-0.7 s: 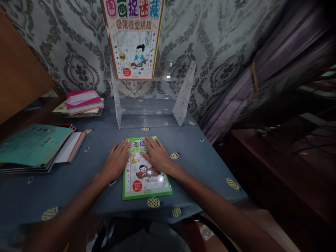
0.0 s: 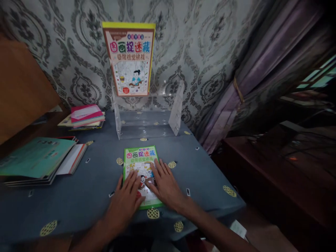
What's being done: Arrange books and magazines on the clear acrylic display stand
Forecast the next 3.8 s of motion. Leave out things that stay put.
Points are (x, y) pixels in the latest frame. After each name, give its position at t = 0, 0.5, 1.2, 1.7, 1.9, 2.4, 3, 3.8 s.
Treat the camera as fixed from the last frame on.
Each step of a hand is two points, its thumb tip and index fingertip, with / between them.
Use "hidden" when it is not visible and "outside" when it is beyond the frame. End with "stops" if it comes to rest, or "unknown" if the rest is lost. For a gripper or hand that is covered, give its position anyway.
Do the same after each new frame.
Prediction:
green-bordered picture puzzle book: (142, 175) (143, 177) (143, 176) (143, 173) (140, 170) (130, 160) (128, 138) (129, 137)
left hand: (141, 192)/(141, 176) (137, 165)/(134, 155) (132, 167)/(132, 158) (131, 179)/(133, 165) (127, 177)/(129, 162) (116, 167)/(119, 152) (116, 146)/(117, 135) (115, 146)/(118, 136)
right hand: (147, 182)/(149, 164) (148, 181)/(149, 164) (149, 180)/(149, 164) (153, 173)/(154, 159) (154, 166)/(156, 153) (145, 162)/(139, 156) (142, 141)/(136, 138) (139, 148)/(136, 143)

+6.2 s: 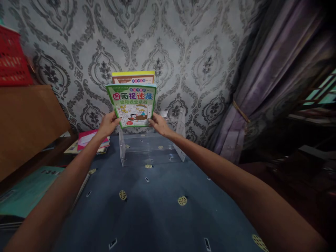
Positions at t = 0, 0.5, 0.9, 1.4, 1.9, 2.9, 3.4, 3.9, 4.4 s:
green-bordered picture puzzle book: (133, 107) (136, 116) (135, 117) (134, 116) (135, 116) (135, 116) (134, 116) (134, 117) (135, 118)
left hand: (123, 120)/(124, 114) (121, 121)/(120, 123) (120, 118)/(119, 118) (119, 118)/(118, 118) (119, 120)/(119, 118) (121, 117)/(118, 120) (121, 117)/(118, 120) (119, 118)/(118, 118) (120, 121)/(119, 123)

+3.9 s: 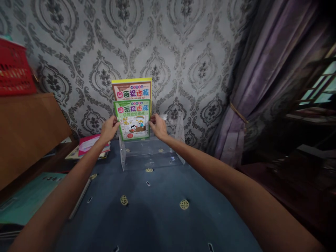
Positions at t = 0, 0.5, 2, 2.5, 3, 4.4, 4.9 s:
teal Journey to the West book: (30, 197) (30, 197) (31, 201) (33, 203) (39, 218) (124, 222) (122, 225)
left hand: (119, 123)/(118, 123) (120, 126)/(119, 128) (76, 184)/(60, 179) (65, 192)/(59, 191) (71, 208)/(78, 196) (105, 200)/(105, 190) outside/(133, 219)
right hand: (150, 122)/(149, 119) (150, 124)/(149, 121) (143, 171)/(140, 168) (141, 191)/(139, 190) (139, 194)/(137, 194) (140, 195)/(139, 190) (141, 196)/(140, 190)

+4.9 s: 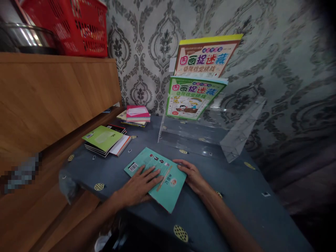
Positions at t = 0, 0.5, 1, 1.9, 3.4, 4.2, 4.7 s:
teal Journey to the West book: (156, 176) (174, 159) (165, 170) (164, 179) stops
left hand: (153, 196)/(163, 178) (159, 166)/(161, 163) (152, 150)/(152, 151) (149, 161)/(153, 153) (155, 194)/(168, 185) (149, 151)/(154, 146) (148, 152)/(154, 147)
right hand: (175, 166)/(173, 162) (173, 166)/(170, 156) (176, 173)/(173, 168) (159, 163)/(163, 153) (171, 175)/(174, 164) (146, 177)/(149, 163) (139, 214)/(135, 193)

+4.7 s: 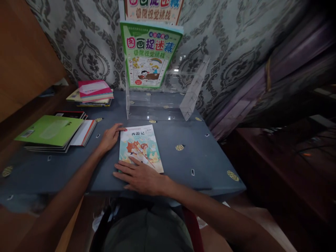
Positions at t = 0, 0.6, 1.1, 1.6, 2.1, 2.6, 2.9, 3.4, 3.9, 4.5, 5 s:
left hand: (118, 131)/(124, 125) (120, 132)/(125, 128) (120, 133)/(126, 128) (126, 132)/(130, 129) (144, 130)/(150, 124) (143, 131)/(152, 123) (143, 130)/(151, 123) (146, 142)/(157, 139) (150, 160)/(164, 161) (147, 171)/(164, 173) (150, 172)/(160, 176)
right hand: (123, 189)/(114, 175) (138, 140)/(139, 129) (145, 133)/(144, 126) (156, 128)/(151, 124) (156, 128)/(153, 121) (157, 130)/(155, 116) (157, 132)/(153, 118) (157, 132)/(152, 119) (151, 130)/(151, 120) (152, 130)/(151, 122) (156, 161)/(153, 149)

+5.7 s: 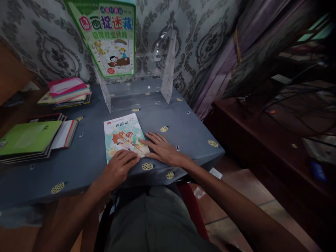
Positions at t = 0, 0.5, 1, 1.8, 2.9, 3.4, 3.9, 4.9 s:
teal Journey to the West book: (125, 139) (125, 139) (125, 139) (125, 139) (125, 139) (126, 141) (126, 139) (106, 65)
left hand: (129, 163)/(143, 159) (113, 169)/(126, 163) (112, 169)/(126, 162) (140, 129)/(140, 121) (116, 128)/(116, 121) (104, 124)/(98, 120) (112, 126)/(113, 124) (89, 61)/(91, 62)
right hand: (144, 155)/(139, 141) (139, 163)/(133, 146) (137, 174)/(135, 152) (140, 172)/(139, 151) (128, 126)/(128, 117) (129, 127)/(130, 118) (133, 120)/(135, 112) (128, 73)/(125, 76)

